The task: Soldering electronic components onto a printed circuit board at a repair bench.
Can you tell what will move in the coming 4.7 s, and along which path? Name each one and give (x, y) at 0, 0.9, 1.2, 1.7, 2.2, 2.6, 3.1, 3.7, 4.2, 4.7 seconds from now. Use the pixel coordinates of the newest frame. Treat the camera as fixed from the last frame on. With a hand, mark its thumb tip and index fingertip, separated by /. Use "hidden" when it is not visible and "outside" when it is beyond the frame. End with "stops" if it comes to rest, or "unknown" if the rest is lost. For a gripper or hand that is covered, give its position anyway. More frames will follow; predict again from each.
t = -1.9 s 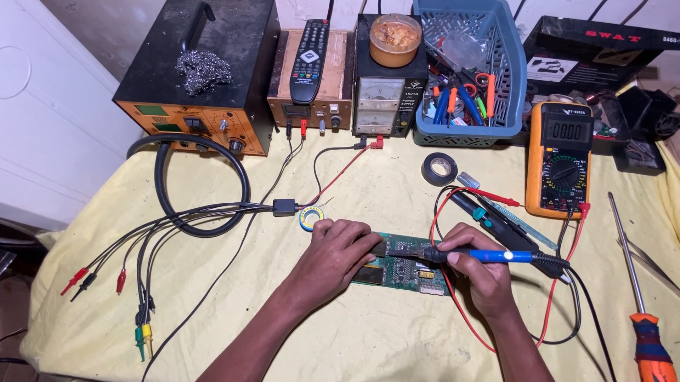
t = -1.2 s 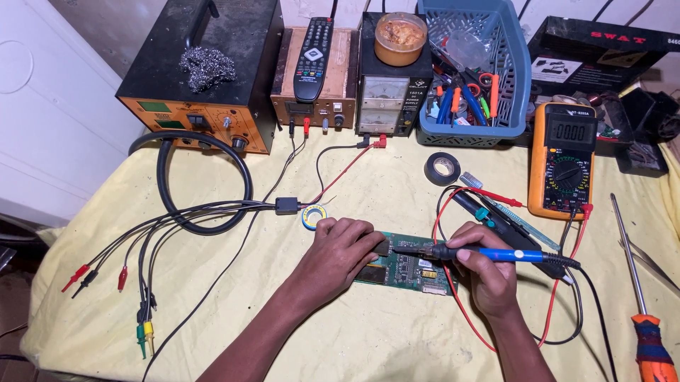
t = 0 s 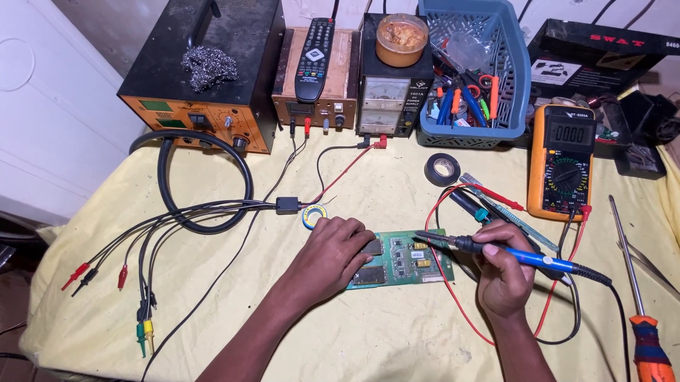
blue soldering iron: (504, 254) (527, 249) (528, 249) (526, 250) (528, 252) (532, 250) (526, 247) (486, 259) (470, 258) (467, 258)
green circuit board: (397, 260) (402, 299) (394, 283) (381, 279) (368, 279) (365, 262) (380, 253) (387, 246) stops
left hand: (371, 253)/(373, 240) (390, 263)/(408, 253) (441, 360)/(432, 304) (407, 334)/(410, 320) (393, 250)/(354, 226) (385, 267)/(372, 217) (408, 275)/(424, 222) (349, 268)/(355, 248) (369, 256)/(372, 222) (367, 253)/(370, 221)
right hand: (491, 250)/(479, 242) (512, 243)/(503, 235) (512, 244)/(503, 235) (512, 243)/(500, 236) (513, 244)/(500, 236) (518, 243)/(504, 235) (518, 240)/(508, 231) (470, 256)/(459, 251) (448, 255)/(441, 254) (446, 255)/(439, 254)

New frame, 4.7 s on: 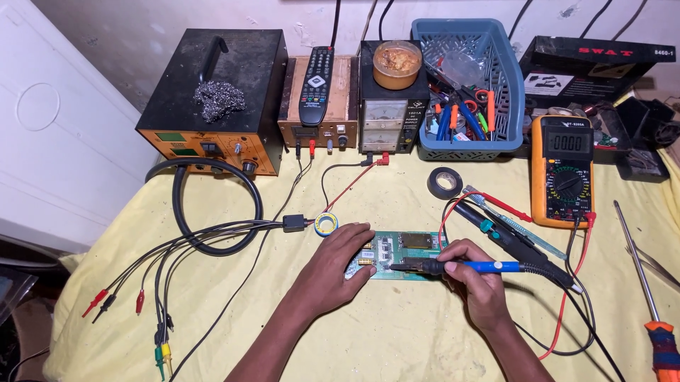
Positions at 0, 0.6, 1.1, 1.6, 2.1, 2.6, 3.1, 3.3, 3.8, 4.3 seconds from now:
blue soldering iron: (471, 267) (469, 268) (468, 267) (467, 264) (467, 262) (468, 268) (469, 273) (468, 275) (469, 281) (468, 283)
right hand: (450, 265)/(443, 265) (448, 266)/(440, 265) (447, 265)/(441, 265) (444, 258)/(442, 264) (443, 256)/(441, 264) (450, 274)/(440, 267) (452, 287)/(444, 281) (451, 288)/(443, 288) (451, 294)/(447, 300) (449, 294)/(440, 297)

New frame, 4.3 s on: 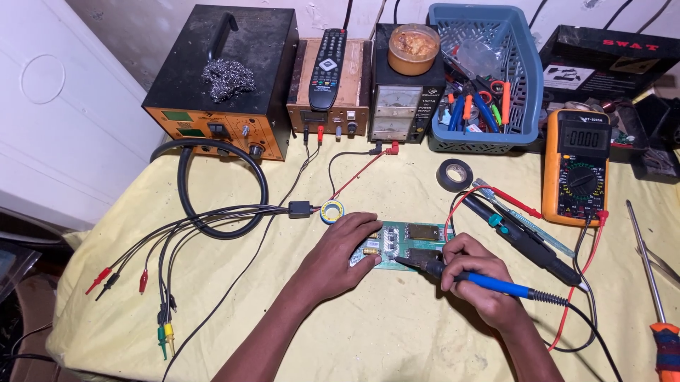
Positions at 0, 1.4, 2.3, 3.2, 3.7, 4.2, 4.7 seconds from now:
blue soldering iron: (476, 278) (480, 270) (476, 274) (477, 275) (476, 271) (477, 258) (479, 255)
right hand: (456, 289)/(447, 291) (455, 259)/(446, 263) (451, 265)/(443, 270) (451, 265)/(442, 271) (449, 266)/(449, 264) (446, 258)/(449, 252) (455, 245)/(455, 254)

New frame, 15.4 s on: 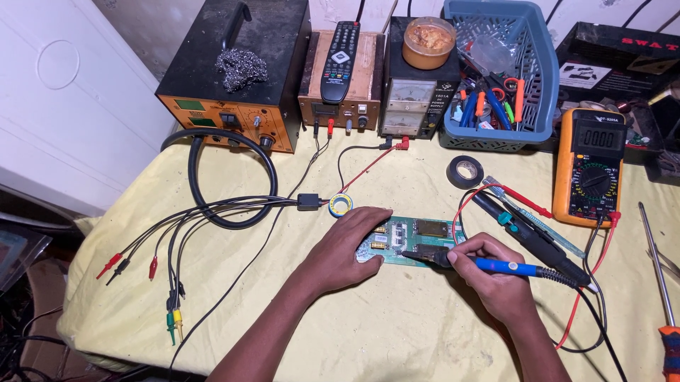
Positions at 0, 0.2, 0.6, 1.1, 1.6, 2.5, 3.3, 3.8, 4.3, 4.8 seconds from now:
blue soldering iron: (483, 264) (484, 264) (481, 248) (482, 251) stops
blue and yellow solder wire spool: (340, 205) (340, 205) (340, 205) (340, 205) (340, 205) (340, 205) (342, 206) (338, 209) (355, 227) (346, 227)
left hand: (376, 259)/(392, 214) (376, 260)/(392, 214) (378, 261)/(391, 215) (377, 261)/(391, 216) (373, 258)/(392, 215) (373, 259)/(391, 214) (356, 215)/(341, 190) (328, 198)/(355, 205) (376, 227)/(376, 222) (375, 227)/(376, 225)
right hand: (452, 255)/(453, 258) (452, 254)/(453, 258) (450, 244)/(449, 243) (451, 245)/(451, 246) (453, 248)/(452, 248) (453, 248)/(452, 248) (453, 249)/(452, 255) stops

